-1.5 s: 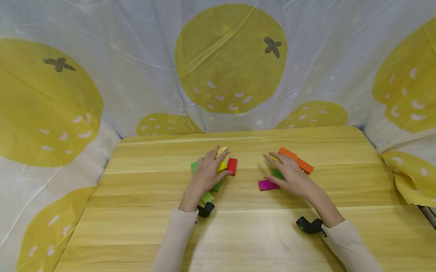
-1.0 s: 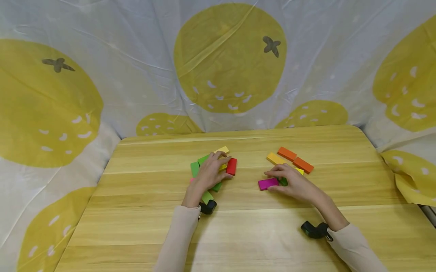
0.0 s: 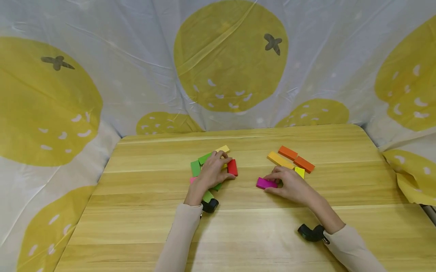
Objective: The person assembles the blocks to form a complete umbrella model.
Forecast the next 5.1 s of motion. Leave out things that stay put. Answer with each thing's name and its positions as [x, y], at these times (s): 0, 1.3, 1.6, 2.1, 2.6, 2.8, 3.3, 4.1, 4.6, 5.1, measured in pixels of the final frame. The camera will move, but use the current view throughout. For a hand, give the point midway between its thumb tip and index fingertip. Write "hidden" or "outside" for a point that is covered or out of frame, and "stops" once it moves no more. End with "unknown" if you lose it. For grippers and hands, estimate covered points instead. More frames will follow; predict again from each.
red block: [232, 168] [235, 172] [235, 174] [236, 176] [237, 177] [239, 176] [242, 176] [243, 178] stops
magenta block: [266, 184] [263, 187] [262, 187] [262, 188] [261, 188] [256, 192] [249, 201] [246, 197] stops
left hand: [230, 169] [235, 172] [233, 174] [235, 177] [237, 177] [239, 176] [240, 175] [240, 176] [242, 177] [243, 186]
right hand: [261, 187] [259, 189] [257, 189] [256, 189] [254, 191] [249, 194] [242, 203] [242, 200] [247, 193] [285, 176]

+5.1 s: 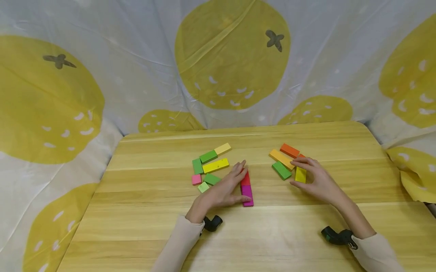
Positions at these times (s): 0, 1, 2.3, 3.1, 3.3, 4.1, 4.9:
red block: [246, 178] [248, 177] [250, 165] [250, 166] [250, 166] [249, 166] hidden
magenta block: [247, 195] [248, 195] [251, 181] [251, 181] [251, 181] [251, 183] hidden
short yellow block: [300, 175] [299, 174] [255, 205] [253, 201] [253, 202] [253, 202] hidden
left hand: [245, 184] [244, 187] [247, 173] unknown
right hand: [287, 174] [292, 175] [250, 208] [250, 205] [250, 205] [284, 162] [278, 156]

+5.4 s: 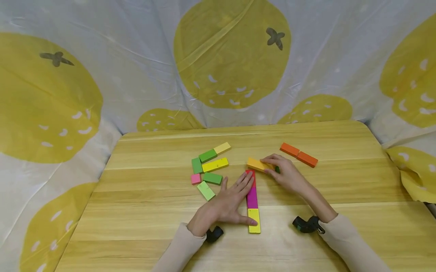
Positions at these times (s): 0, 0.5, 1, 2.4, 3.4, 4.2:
long yellow block: [215, 165] [215, 165] [215, 165] [215, 165] [228, 162] [237, 165]
right hand: [259, 165] [262, 166] [260, 166] [252, 175] unknown

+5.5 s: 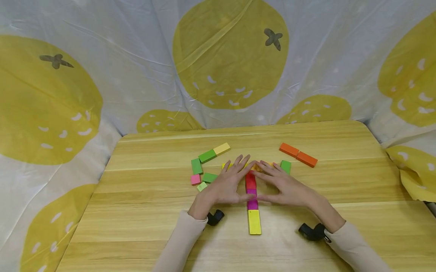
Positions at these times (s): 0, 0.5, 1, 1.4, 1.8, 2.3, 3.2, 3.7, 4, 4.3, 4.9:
dark orange block: [307, 159] [307, 159] [307, 158] [306, 159] [307, 162] [307, 164] [277, 155] [282, 158] [288, 161] [277, 160] [290, 160]
left hand: [250, 179] [258, 190] [256, 192] unknown
right hand: [251, 185] [292, 154] [300, 156] [300, 159] [300, 163] [301, 165] [273, 155] [277, 159] [282, 162] [274, 160] [283, 161]

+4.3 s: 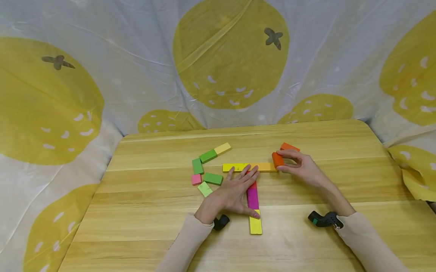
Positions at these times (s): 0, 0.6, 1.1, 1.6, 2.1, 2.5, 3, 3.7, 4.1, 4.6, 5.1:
dark orange block: [278, 160] [290, 159] [285, 159] stops
dark orange block: [290, 148] [290, 148] [290, 148] [290, 148] [290, 148] [290, 146] [287, 144] [271, 145] stops
right hand: [274, 160] [284, 161] [281, 160] [279, 160] [284, 153] [288, 147] [285, 144] [269, 144] [270, 145] [273, 142] [289, 142]

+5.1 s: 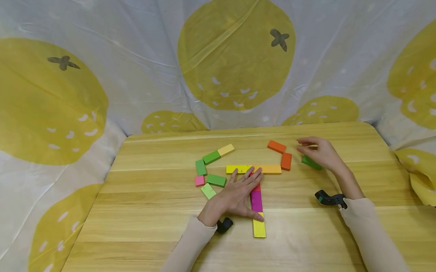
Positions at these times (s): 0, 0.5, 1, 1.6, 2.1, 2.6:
green block: [311, 162] [313, 159] [310, 161] [300, 150] [265, 138] [256, 139]
right hand: [294, 144] [304, 157] [306, 161] [296, 149] [263, 138] [252, 138]

